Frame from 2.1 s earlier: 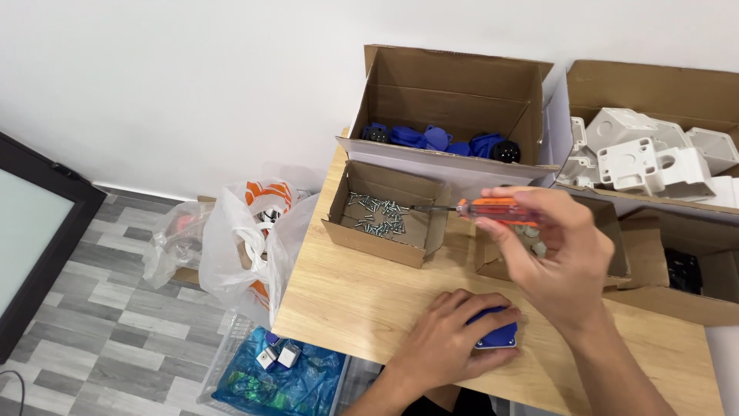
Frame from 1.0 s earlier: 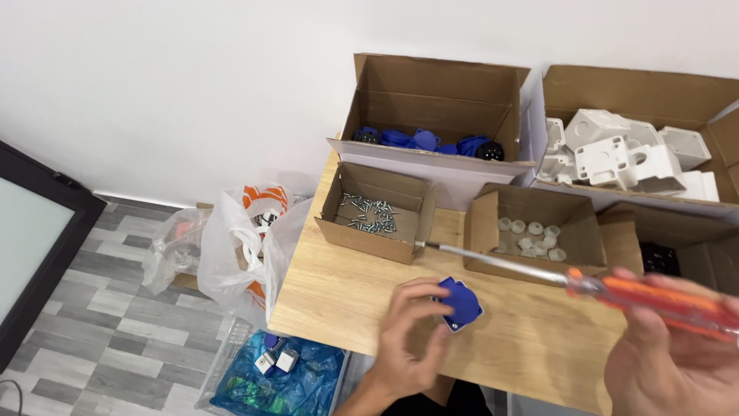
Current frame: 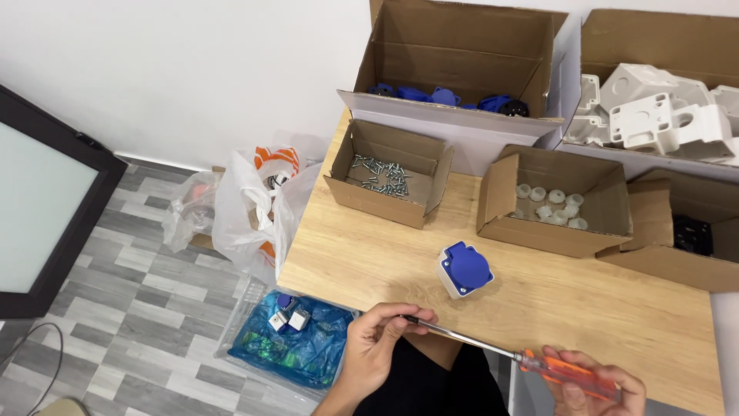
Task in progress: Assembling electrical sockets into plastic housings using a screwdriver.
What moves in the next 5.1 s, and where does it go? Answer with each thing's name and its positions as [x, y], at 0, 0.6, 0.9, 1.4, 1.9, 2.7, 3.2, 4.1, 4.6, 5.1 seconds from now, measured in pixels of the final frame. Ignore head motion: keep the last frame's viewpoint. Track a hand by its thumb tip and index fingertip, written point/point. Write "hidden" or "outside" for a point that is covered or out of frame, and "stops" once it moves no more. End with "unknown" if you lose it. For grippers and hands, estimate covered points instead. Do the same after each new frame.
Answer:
orange-handled screwdriver: [520, 357] [523, 378] [528, 394] [521, 405] [544, 392] [640, 388] [684, 329] [580, 244] stops
small metal screw: [403, 317] [410, 331] [411, 336] [407, 344] [417, 350] [480, 360] [498, 307] [510, 270] hidden hidden
left hand: [404, 318]/[418, 310] [413, 328]/[408, 328] [414, 334]/[413, 334] [411, 342]/[409, 341] [421, 353]/[419, 349] [491, 367]/[490, 360] [509, 325]/[495, 276] [506, 283]/[500, 262] stops
right hand: [573, 379]/[598, 373] outside outside outside outside/[624, 407] [674, 396]/[710, 370] outside [585, 264]/[668, 199] [576, 263]/[662, 199] [605, 252]/[644, 178]

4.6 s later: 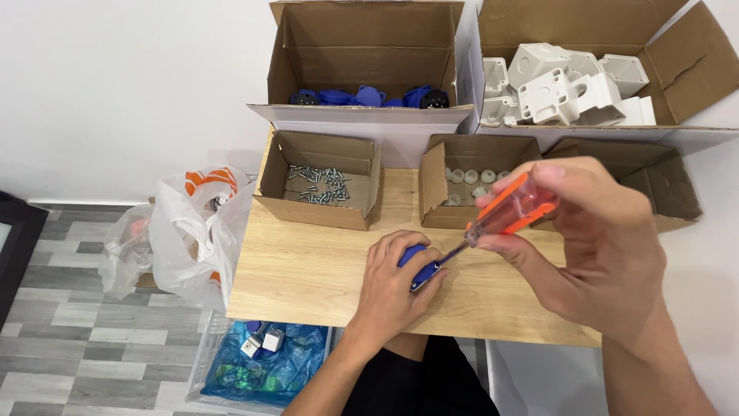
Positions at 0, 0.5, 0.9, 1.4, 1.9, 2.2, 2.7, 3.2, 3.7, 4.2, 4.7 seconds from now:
right hand: [490, 246]/[541, 178] [510, 232]/[525, 159] [464, 253]/[519, 177] [505, 241]/[518, 181] [518, 219]/[515, 157] [485, 227]/[514, 170] [512, 226]/[512, 162] [471, 239]/[502, 175] [485, 238]/[514, 171] [509, 242]/[515, 170] [465, 254]/[517, 182]

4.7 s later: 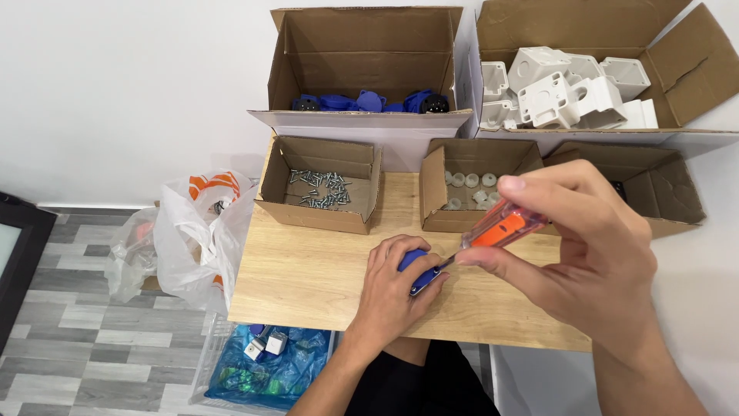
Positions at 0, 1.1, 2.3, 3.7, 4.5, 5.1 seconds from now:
right hand: [461, 257]/[511, 186] [478, 247]/[512, 175] [489, 252]/[503, 169] [461, 247]/[495, 172] [468, 242]/[493, 173] [460, 252]/[493, 188]

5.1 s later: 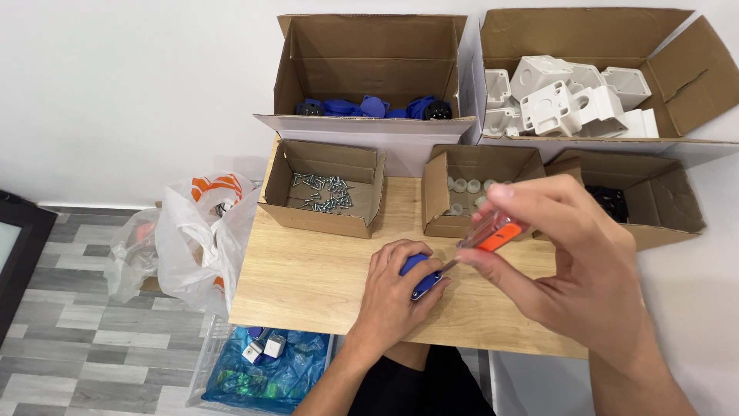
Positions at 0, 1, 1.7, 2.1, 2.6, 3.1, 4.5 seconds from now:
right hand: [463, 256]/[497, 193] [461, 267]/[497, 199] [463, 261]/[508, 192] [502, 255]/[497, 189] [460, 266]/[493, 204] [480, 271]/[491, 203] unknown

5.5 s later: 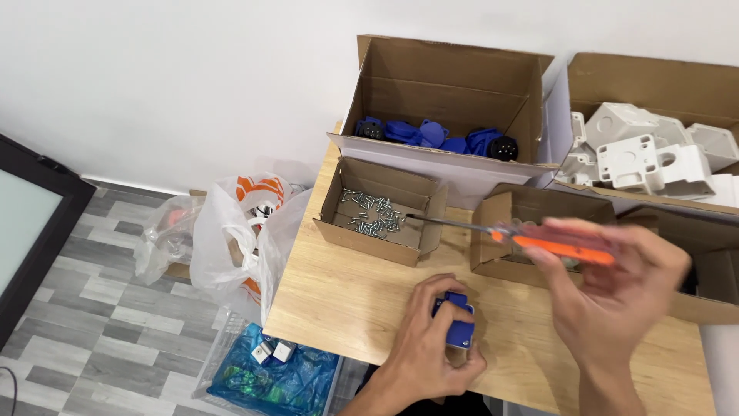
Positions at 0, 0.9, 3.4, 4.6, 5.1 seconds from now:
orange-handled screwdriver: [510, 233] [519, 396] outside [616, 345] [574, 328]
small metal screw: [405, 215] [404, 354] [407, 346] [504, 341] [501, 353]
left hand: [474, 344]/[466, 316] [405, 367]/[417, 343] [429, 372]/[424, 345] [474, 355]/[489, 315] [473, 356]/[487, 315]
right hand: [526, 249]/[604, 229] [559, 415]/[598, 413] outside [644, 358]/outside [601, 335]/[644, 276]

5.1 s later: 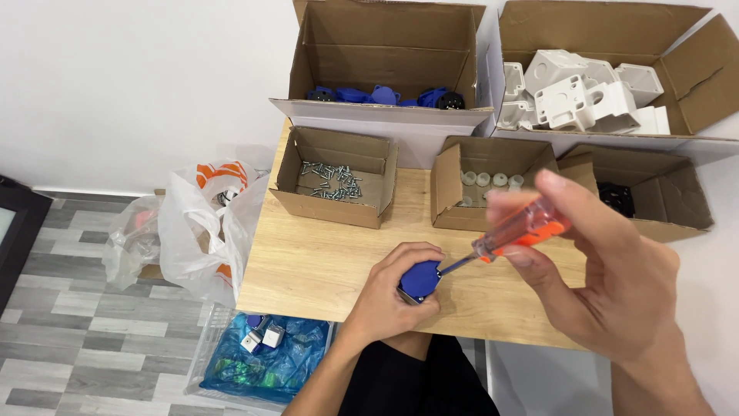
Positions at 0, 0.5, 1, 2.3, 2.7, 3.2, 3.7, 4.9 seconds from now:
orange-handled screwdriver: [499, 240] [491, 227] [488, 231] [495, 227] [495, 231] [488, 235] [496, 231] [489, 230]
small metal screw: [439, 274] [448, 272] [454, 271] [461, 270] stops
right hand: [524, 245]/[548, 180] [485, 242]/[539, 164] [510, 232]/[500, 165] [479, 243]/[494, 179] [478, 248]/[504, 179] [493, 250]/[489, 184] [470, 244]/[504, 181] [485, 250]/[495, 183]

